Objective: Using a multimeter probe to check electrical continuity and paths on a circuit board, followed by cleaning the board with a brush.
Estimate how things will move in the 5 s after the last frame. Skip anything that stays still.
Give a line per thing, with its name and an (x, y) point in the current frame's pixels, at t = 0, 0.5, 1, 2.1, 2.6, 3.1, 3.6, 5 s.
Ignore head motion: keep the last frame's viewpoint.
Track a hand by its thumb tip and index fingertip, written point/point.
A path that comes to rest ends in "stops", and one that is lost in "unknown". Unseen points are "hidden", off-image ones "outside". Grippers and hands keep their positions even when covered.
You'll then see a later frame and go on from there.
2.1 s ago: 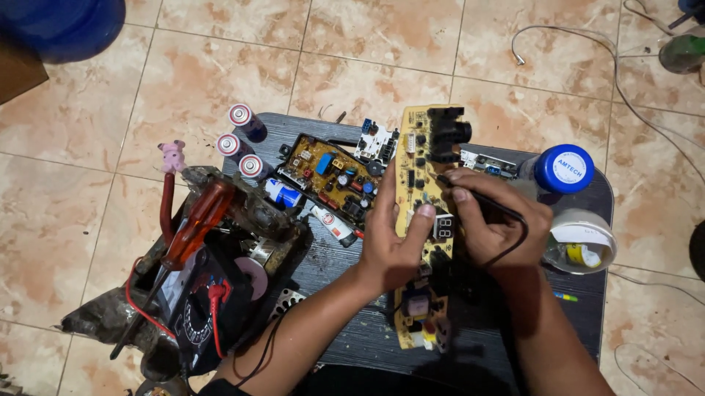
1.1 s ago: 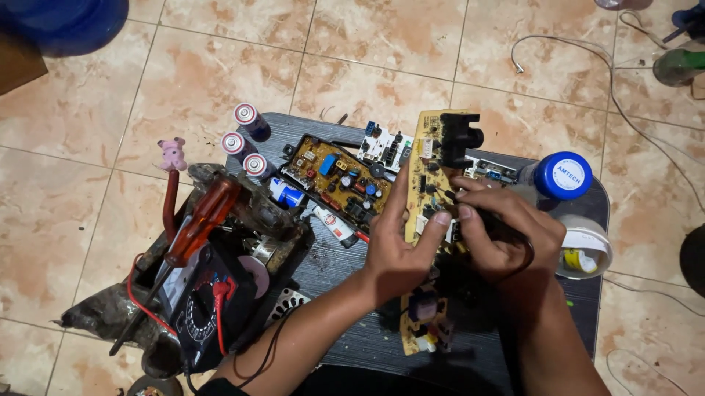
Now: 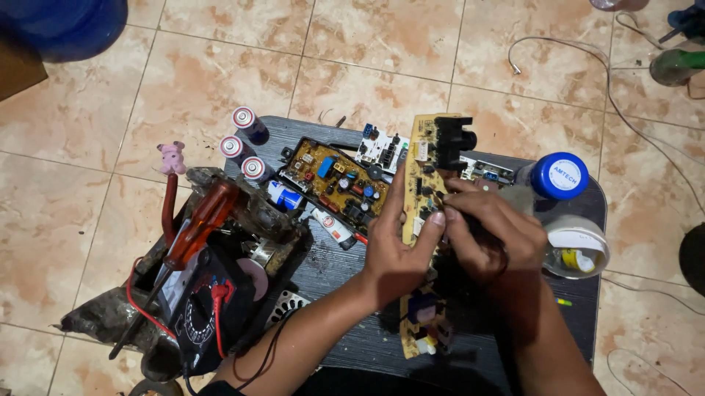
black multimeter probe: (471, 222) (477, 226) (478, 228) (489, 215) (492, 218) (481, 231) (469, 232) (482, 225)
left hand: (432, 219)/(400, 160) (426, 220)/(399, 163) (430, 220)/(401, 162) (424, 222)/(404, 169) (431, 224)/(398, 168) (439, 225)/(408, 165) (431, 228)/(402, 169) (445, 233)/(419, 165)
right hand: (443, 208)/(440, 209) (453, 211)/(448, 210) (452, 214)/(448, 210) (467, 202)/(463, 201) (466, 207)/(461, 206) (455, 214)/(450, 212) (444, 217)/(440, 213) (459, 213)/(454, 210)

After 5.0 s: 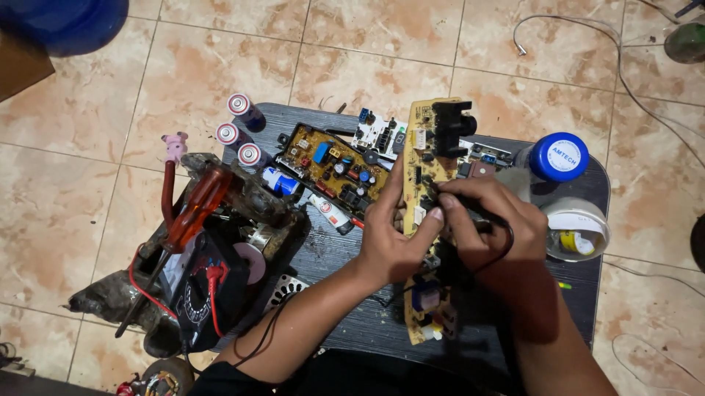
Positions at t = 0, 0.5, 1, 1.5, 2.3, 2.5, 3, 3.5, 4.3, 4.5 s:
black multimeter probe: (469, 205) (447, 216) (453, 212) (463, 207) (481, 197) (477, 197) (476, 196) (479, 193) (483, 205) (472, 200)
left hand: (435, 214)/(409, 146) (429, 215)/(399, 149) (429, 211)/(397, 145) (432, 210)/(403, 142) (438, 222)/(415, 159) (434, 219)/(408, 155) (432, 219)/(409, 154) (431, 221)/(410, 155) (418, 200)/(415, 174) (419, 201)/(416, 172)
right hand: (446, 193)/(441, 190) (422, 199)/(415, 196) (428, 197)/(421, 194) (435, 190)/(428, 192) (454, 181)/(447, 181) (450, 180)/(446, 179) (452, 180)/(445, 179) (456, 177)/(448, 177) (462, 195)/(460, 188) (446, 192)/(443, 188)

